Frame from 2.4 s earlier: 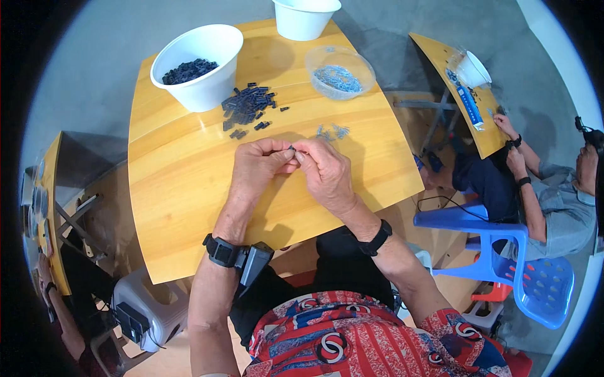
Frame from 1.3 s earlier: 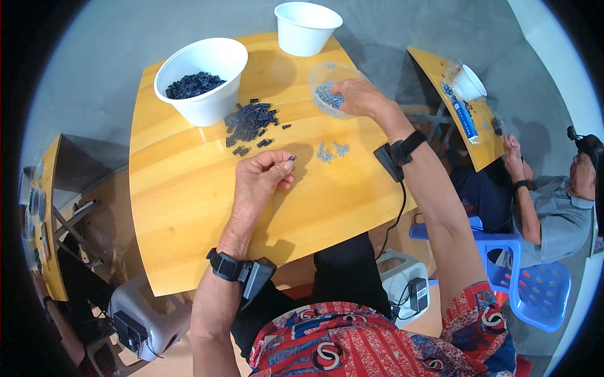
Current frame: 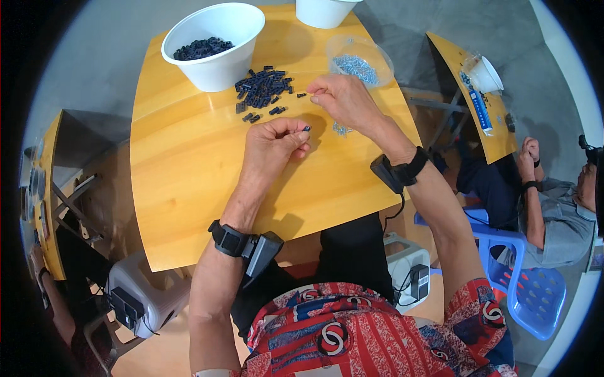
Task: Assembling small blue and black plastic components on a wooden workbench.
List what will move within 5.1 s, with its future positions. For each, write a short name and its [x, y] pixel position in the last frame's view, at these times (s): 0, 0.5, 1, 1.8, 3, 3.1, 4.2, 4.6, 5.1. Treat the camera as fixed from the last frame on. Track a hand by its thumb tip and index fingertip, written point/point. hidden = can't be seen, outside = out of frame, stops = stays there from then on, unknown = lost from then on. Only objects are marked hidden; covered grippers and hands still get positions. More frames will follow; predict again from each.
small black plastic clip piece: [307, 128] [308, 128] [308, 130] [309, 131] [311, 133] [313, 131] [310, 132] [318, 139] [320, 140]
small black plastic clip piece: [301, 95] [301, 95] [301, 95] [301, 95] hidden hidden hidden [347, 136] [324, 137]
left hand: [304, 133]/[308, 132] [305, 133]/[308, 131] [306, 134]/[308, 133] [305, 136]/[309, 134] [309, 136]/[312, 137] [309, 136]/[312, 136] [307, 137]/[309, 135] [314, 145]/[317, 141] [317, 146]/[321, 142]
right hand: [315, 98]/[314, 92] [326, 97]/[326, 93] [308, 91]/[307, 86] [346, 119]/[347, 115] [301, 93]/[301, 88] [301, 94]/[302, 88] [346, 141]/[340, 142] [354, 133]/[346, 129] [331, 136]/[326, 130]

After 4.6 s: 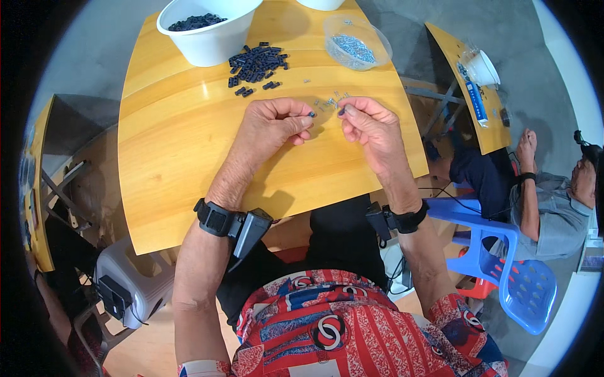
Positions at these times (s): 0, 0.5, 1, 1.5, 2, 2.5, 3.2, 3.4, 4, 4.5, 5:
small black plastic clip piece: [342, 112] [318, 111] [315, 114] [311, 112] [312, 96] [313, 107] [309, 114] [309, 113] [307, 109] stops
right hand: [349, 110]/[341, 106] [325, 112]/[320, 105] [322, 112]/[318, 107] [317, 113]/[312, 107] [320, 110]/[313, 98] [321, 107]/[315, 103] [314, 113]/[314, 110] [312, 115]/[311, 112] [311, 107]/[304, 104] [315, 113]/[313, 105] [309, 123]/[312, 108]

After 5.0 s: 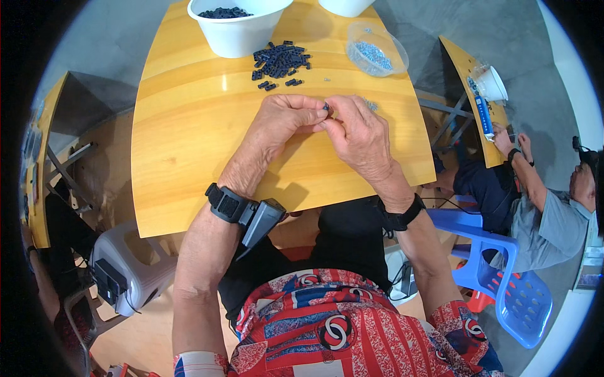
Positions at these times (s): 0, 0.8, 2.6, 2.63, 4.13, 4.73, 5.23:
small black plastic clip piece: [326, 108] [327, 110] hidden hidden [330, 120] [446, 125] hidden
small black plastic clip piece: [327, 106] [329, 107] hidden hidden [331, 118] [447, 124] hidden
left hand: [320, 111]/[325, 111] [323, 115]/[328, 119] [318, 123]/[329, 126] [317, 124]/[327, 126] [324, 122]/[328, 124] [308, 101]/[313, 103] [302, 103]/[304, 103]
right hand: [328, 121]/[333, 107] [327, 124]/[335, 109] [323, 135]/[338, 126] [322, 135]/[338, 125] [328, 133]/[342, 126] [435, 135]/[439, 119] [427, 144]/[430, 138]

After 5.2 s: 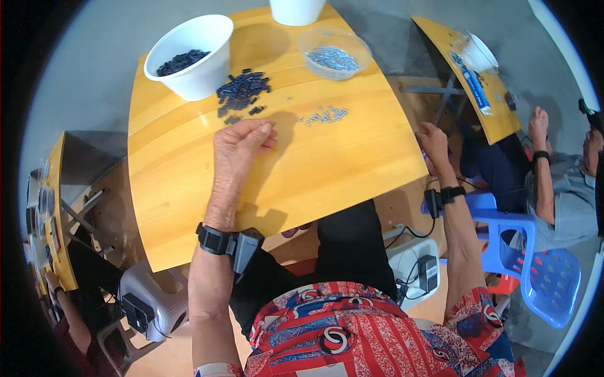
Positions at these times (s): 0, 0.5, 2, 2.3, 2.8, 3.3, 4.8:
small black plastic clip piece: [253, 111] [253, 111] [262, 122] [271, 123] [272, 123] [271, 120] [276, 122]
left hand: [265, 127]/[269, 126] [263, 128]/[266, 125] [254, 123]/[257, 123] [264, 129]/[268, 124] [270, 132]/[271, 126] stops
right hand: [419, 132]/[421, 124] [306, 94]/[305, 88] [266, 121]/[266, 116] [277, 123]/[277, 119] [304, 103]/[303, 100] [317, 94]/[317, 91] [281, 113]/[273, 106]

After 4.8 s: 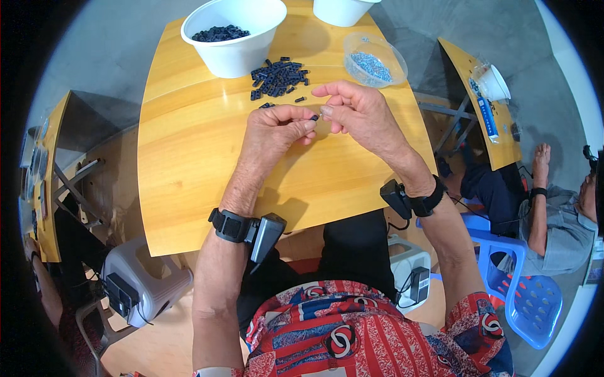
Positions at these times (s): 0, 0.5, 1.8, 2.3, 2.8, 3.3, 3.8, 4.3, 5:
small black plastic clip piece: [300, 99] [300, 99] [300, 99] [308, 97] [315, 118] [315, 121] [315, 121] [315, 124] [310, 109]
right hand: [325, 110]/[316, 101] [323, 116]/[313, 101] [320, 110]/[321, 105] [315, 98]/[316, 95] [325, 114]/[323, 112] [321, 117]/[319, 118] [322, 117]/[320, 116] [320, 120]/[317, 121] [321, 124]/[325, 110]

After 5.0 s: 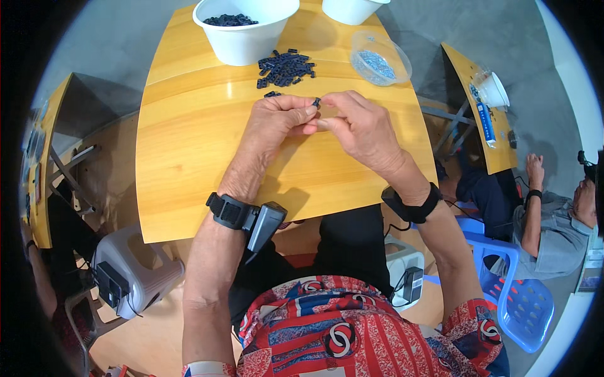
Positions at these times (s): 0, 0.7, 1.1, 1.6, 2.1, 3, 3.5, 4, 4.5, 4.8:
small black plastic clip piece: [315, 104] hidden hidden hidden [436, 140] hidden hidden hidden hidden hidden
small black plastic clip piece: [317, 100] hidden hidden hidden [439, 140] hidden hidden hidden hidden hidden
small black plastic clip piece: hidden [271, 95] [271, 95] [271, 95] [271, 95] [273, 96] [271, 92] [321, 102] [321, 101] [317, 105]
tiny metal spring: hidden hidden hidden hidden hidden hidden hidden [337, 101] [331, 106] [327, 114]
left hand: [310, 110]/[314, 109] [314, 119]/[320, 123] [311, 135]/[318, 135] [320, 130]/[321, 137] [247, 73]/[249, 73] [264, 98]/[265, 94] [262, 94]/[262, 90] [312, 108]/[319, 101] [315, 106]/[322, 102] [311, 102]/[318, 101]
right hand: [327, 115]/[332, 102] [316, 123]/[330, 119] [317, 142]/[328, 136] [333, 141]/[341, 136] [434, 142]/[434, 133] [364, 121]/[363, 117] [342, 108]/[344, 107] [342, 102]/[345, 103] [336, 108]/[339, 110] [332, 116]/[333, 121]

